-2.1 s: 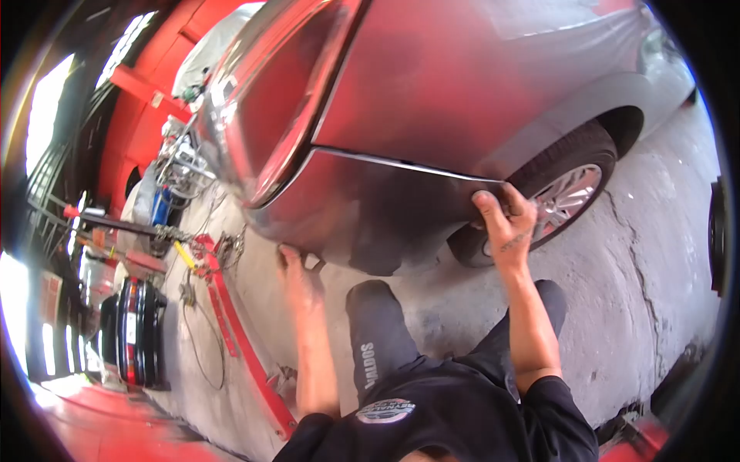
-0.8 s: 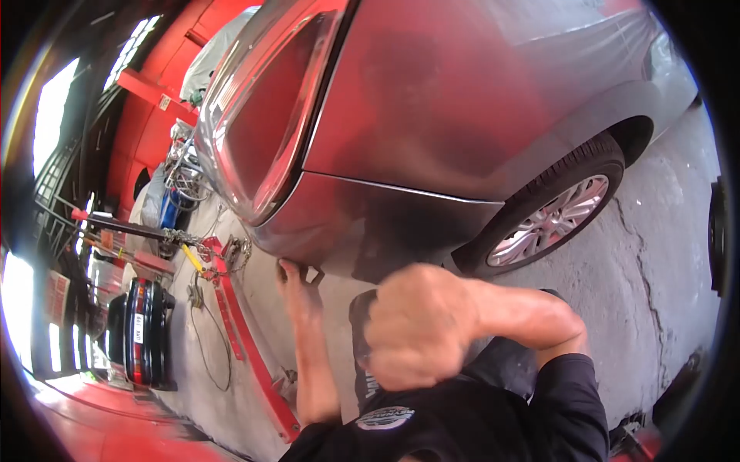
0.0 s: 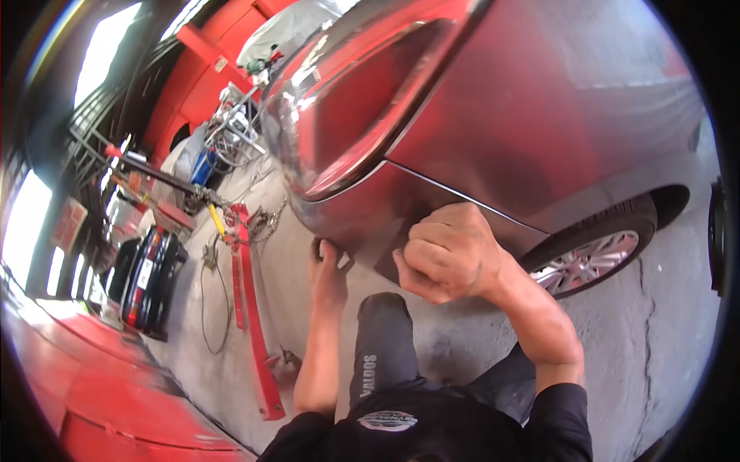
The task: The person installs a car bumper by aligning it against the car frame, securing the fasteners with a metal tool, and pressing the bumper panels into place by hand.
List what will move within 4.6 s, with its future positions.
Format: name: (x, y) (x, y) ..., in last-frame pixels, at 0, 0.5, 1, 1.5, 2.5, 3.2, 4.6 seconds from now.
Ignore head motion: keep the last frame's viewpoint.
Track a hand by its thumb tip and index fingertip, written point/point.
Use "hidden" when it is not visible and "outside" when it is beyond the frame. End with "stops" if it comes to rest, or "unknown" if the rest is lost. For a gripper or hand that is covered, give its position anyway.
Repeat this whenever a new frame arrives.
gray car front bumper: (364, 217) (460, 226) (394, 216) (391, 216) (432, 221) (421, 226) (422, 163)
left hand: (322, 243)/(327, 231) (331, 249)/(317, 223) (337, 245)/(304, 212) (346, 241)/(305, 209) (351, 248)/(302, 206) (358, 242)/(300, 209) (279, 244)/(302, 232)
right hand: (405, 258)/(435, 264) (354, 248)/(375, 242) (466, 320)/(472, 305) (461, 297)/(472, 275) (521, 261)/(526, 244) (537, 240)/(544, 226) (340, 229)/(377, 256)

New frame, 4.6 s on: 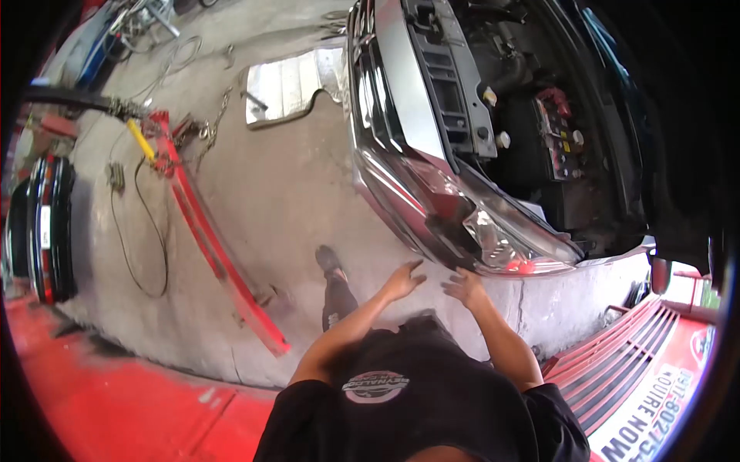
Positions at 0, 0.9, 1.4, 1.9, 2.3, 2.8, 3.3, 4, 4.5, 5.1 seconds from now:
gray car front bumper: (370, 173) (370, 173) (370, 173) (370, 173) (370, 173) (370, 173) (370, 173) (370, 173) outside outside
left hand: (424, 275)/(418, 255) (227, 125)/(232, 123) (214, 115)/(214, 122) (236, 31)/(237, 36) (256, 12)/(256, 17) outside outside outside outside outside
right hand: (456, 267)/(455, 270) (333, 128)/(336, 132) (312, 42)/(322, 43) (326, 4)/(334, 7) outside/(349, 2) outside outside outside outside outside

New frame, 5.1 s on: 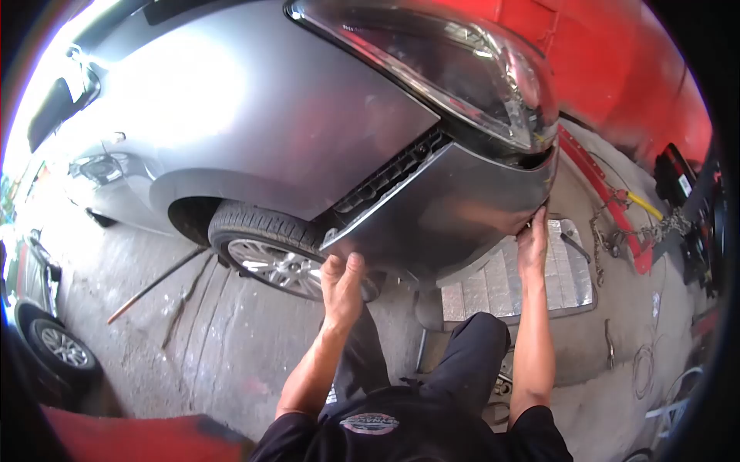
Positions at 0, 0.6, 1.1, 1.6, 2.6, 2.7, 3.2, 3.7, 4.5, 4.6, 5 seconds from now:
gray car front bumper: (451, 210) (452, 216) (441, 210) (454, 208) (437, 204) (436, 206) (429, 213) stops
left hand: (356, 254)/(360, 256) (356, 246)/(364, 247) (343, 241)/(351, 234) (326, 246)/(328, 235) (345, 233)/(349, 240) (347, 236)/(353, 240) (348, 237)/(353, 228) (343, 238)/(348, 233) (328, 220)/(335, 218) (332, 222)/(336, 225) (336, 219)/(336, 217)
right hand: (544, 209)/(540, 190) (546, 211)/(536, 197) (532, 214)/(529, 198) (530, 216)/(531, 207) (519, 218)/(522, 195) (519, 218)/(525, 199) (505, 217)/(534, 199) stops

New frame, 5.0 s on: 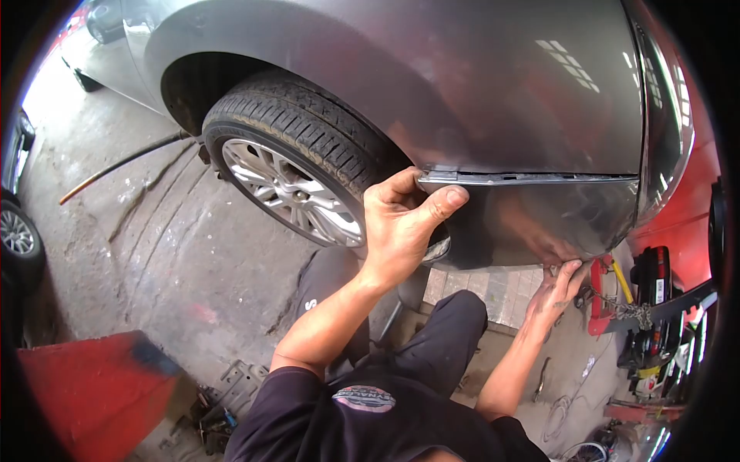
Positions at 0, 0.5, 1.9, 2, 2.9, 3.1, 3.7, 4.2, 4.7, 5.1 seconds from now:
gray car front bumper: (532, 219) (542, 220) (540, 223) (540, 223) (529, 219) (524, 214) (526, 215) (522, 217) (473, 236) (470, 235)
left hand: (460, 190)/(452, 183) (435, 216)/(441, 212) (454, 181)/(455, 164) (455, 183)/(455, 162) (436, 204)/(443, 190) (430, 202)/(441, 187) (433, 213)/(437, 203) (439, 211)/(442, 202) (426, 209)/(437, 211) (448, 204)/(448, 183)
right hand: (581, 261)/(593, 255) (583, 263)/(573, 240) (580, 265)/(575, 246) (583, 265)/(573, 246) (579, 264)/(575, 245) (573, 262)/(582, 245) (550, 260)/(597, 255) (552, 260)/(597, 257) (498, 224)/(492, 182) (479, 209)/(473, 184)

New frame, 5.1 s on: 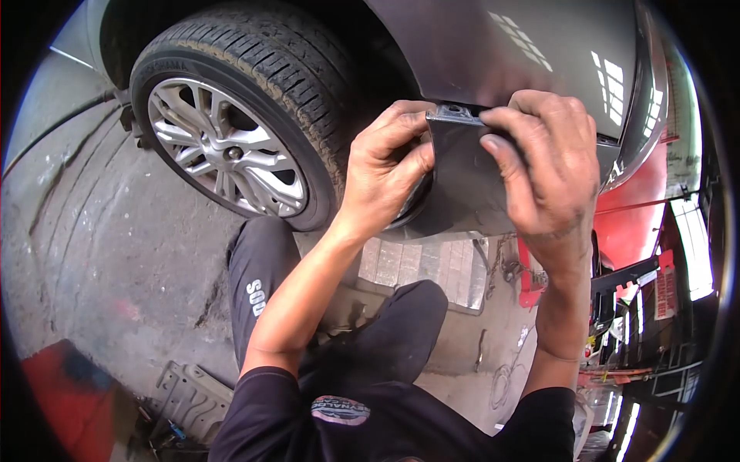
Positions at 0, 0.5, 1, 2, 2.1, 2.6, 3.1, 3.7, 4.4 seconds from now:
gray car front bumper: (476, 179) (465, 176) (458, 180) (528, 190) (522, 184) (527, 184) (524, 179) (535, 177) (530, 174)
left hand: (443, 146)/(444, 123) (436, 149)/(447, 131) (432, 151)/(442, 120) (457, 153)/(452, 152) (459, 148)/(456, 143) (462, 141)/(451, 110) (461, 135)/(442, 110) (458, 137)/(445, 104) (460, 125)/(450, 122)
right hand: (493, 149)/(501, 116) (476, 151)/(490, 115) (475, 165)/(487, 130) (554, 214)/(614, 209) (538, 216)/(600, 208) (536, 212)/(595, 203) (539, 209)/(591, 202) (547, 209)/(591, 198) (548, 206)/(589, 195)

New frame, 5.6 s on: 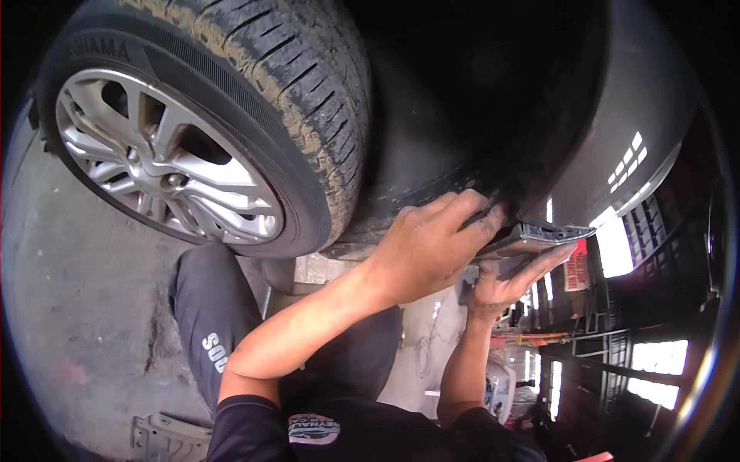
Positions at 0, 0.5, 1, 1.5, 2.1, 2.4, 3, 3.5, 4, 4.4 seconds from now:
gray car front bumper: (526, 243) (515, 244) (526, 240) (534, 240) (522, 245) (524, 243) (525, 241) (535, 249) (530, 249) (499, 276)
left hand: (475, 240)/(498, 213) (461, 239)/(482, 204) (474, 224)/(483, 201) (482, 226)/(491, 207) (473, 242)/(481, 225) (483, 239)/(498, 214) (495, 233)/(498, 209) (515, 251)/(506, 242) (511, 251)/(508, 232) (471, 268)/(470, 266)

